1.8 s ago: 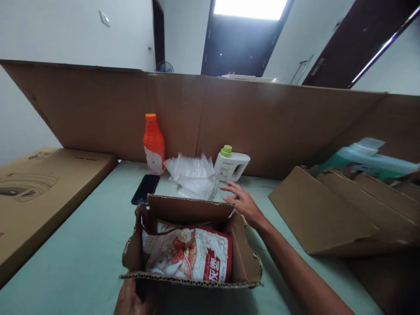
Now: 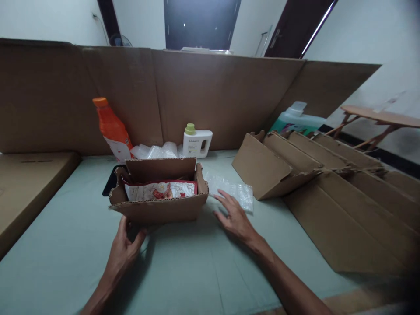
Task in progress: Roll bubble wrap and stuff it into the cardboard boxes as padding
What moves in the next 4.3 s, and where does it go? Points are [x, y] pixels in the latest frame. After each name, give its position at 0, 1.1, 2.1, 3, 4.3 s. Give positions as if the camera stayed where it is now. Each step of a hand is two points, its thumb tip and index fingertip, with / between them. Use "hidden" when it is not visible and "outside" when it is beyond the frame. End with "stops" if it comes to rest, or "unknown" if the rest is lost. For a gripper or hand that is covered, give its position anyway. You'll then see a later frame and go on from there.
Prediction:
bubble wrap strip: [231, 192] [170, 305] [173, 273] [180, 301] hidden
left hand: [144, 225]/[135, 210] [169, 287]/[167, 251] [161, 310]/[159, 268] [167, 308]/[166, 257] [117, 215]/[98, 194]
right hand: [215, 211]/[211, 194] outside [182, 303]/[168, 293] [189, 304]/[178, 269] [191, 162]/[191, 158]

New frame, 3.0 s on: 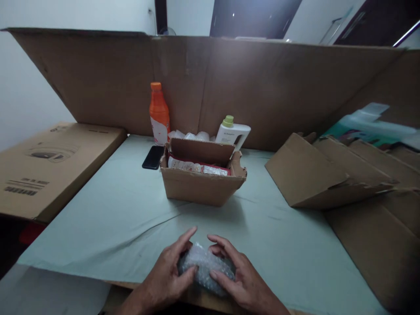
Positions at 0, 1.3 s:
left hand: [192, 267]/[196, 228] [167, 179]/[161, 156]
right hand: [212, 272]/[205, 242] [239, 146]/[238, 144]

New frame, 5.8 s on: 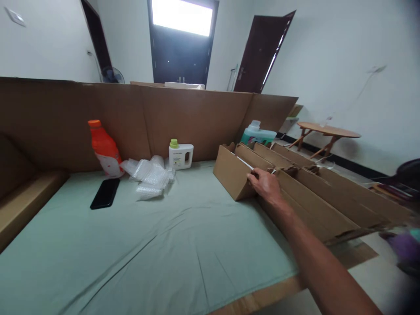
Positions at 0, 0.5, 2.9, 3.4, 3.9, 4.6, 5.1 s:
cardboard box with white package: [235, 172] [219, 209] [137, 232] [143, 190] [150, 183] stops
bubble wrap strip: hidden hidden [199, 190] [199, 190] [197, 189] [197, 253] [200, 277]
right hand: [246, 174]/[245, 175] [259, 226]/[256, 224] [180, 247]/[171, 220] [175, 216]/[170, 197] [206, 201]/[204, 205] outside/[219, 283] [227, 312]/outside

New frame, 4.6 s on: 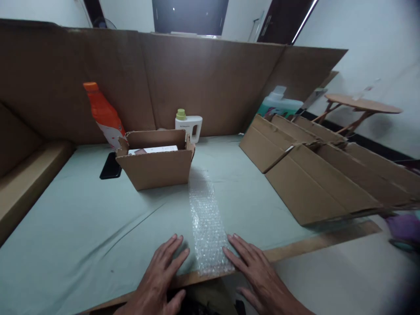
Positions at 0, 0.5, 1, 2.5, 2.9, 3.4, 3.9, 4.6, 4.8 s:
bubble wrap strip: [207, 223] [212, 243] [207, 231] [196, 224] [183, 241] [202, 176] [182, 143] [181, 147] [183, 147]
left hand: [174, 282]/[185, 253] [197, 285]/[203, 256] [190, 258]/[191, 233] [186, 228]/[186, 213] [182, 241]/[168, 216] [144, 170]/[138, 145] [137, 161]/[145, 151] [138, 160]/[146, 151] [131, 174]/[124, 152]
right hand: [250, 280]/[227, 249] [234, 272]/[226, 273] [227, 272]/[214, 265] [206, 244]/[199, 234] [199, 246]/[192, 228] [210, 182]/[206, 176] [185, 138]/[187, 141] [186, 148]/[186, 151] [197, 140]/[196, 141]

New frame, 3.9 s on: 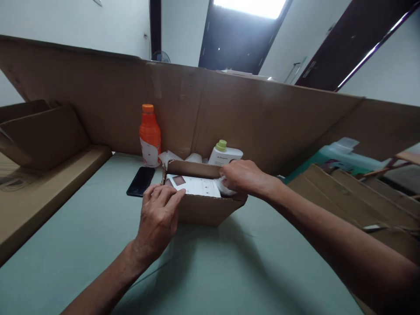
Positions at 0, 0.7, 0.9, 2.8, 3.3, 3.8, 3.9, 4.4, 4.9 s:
cardboard box with white package: [200, 194] [201, 195] [202, 195] [171, 274] [205, 226] [157, 245] [158, 241] [91, 213] [79, 174]
bubble wrap strip: [225, 186] [222, 189] [226, 192] [131, 311] [165, 244] [106, 282] [110, 277] [47, 249] hidden
left hand: [175, 199]/[186, 190] [175, 198]/[187, 190] [163, 211]/[165, 188] [104, 278]/[116, 254] unknown
right hand: [229, 179]/[228, 182] [226, 190]/[225, 194] [249, 190]/[243, 189] unknown

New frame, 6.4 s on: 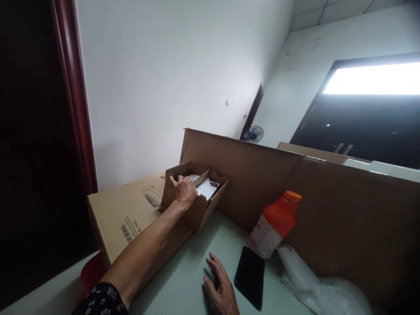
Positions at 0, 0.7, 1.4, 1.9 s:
cardboard box with white package: [206, 198] [206, 198] [206, 198] [197, 191]
left hand: [191, 185]/[194, 186] [191, 179]/[186, 179] [212, 227]/[217, 218] [201, 222]/[207, 211]
right hand: [206, 277]/[204, 260] [206, 279]/[202, 264] [205, 281]/[200, 266] [202, 283]/[198, 271]

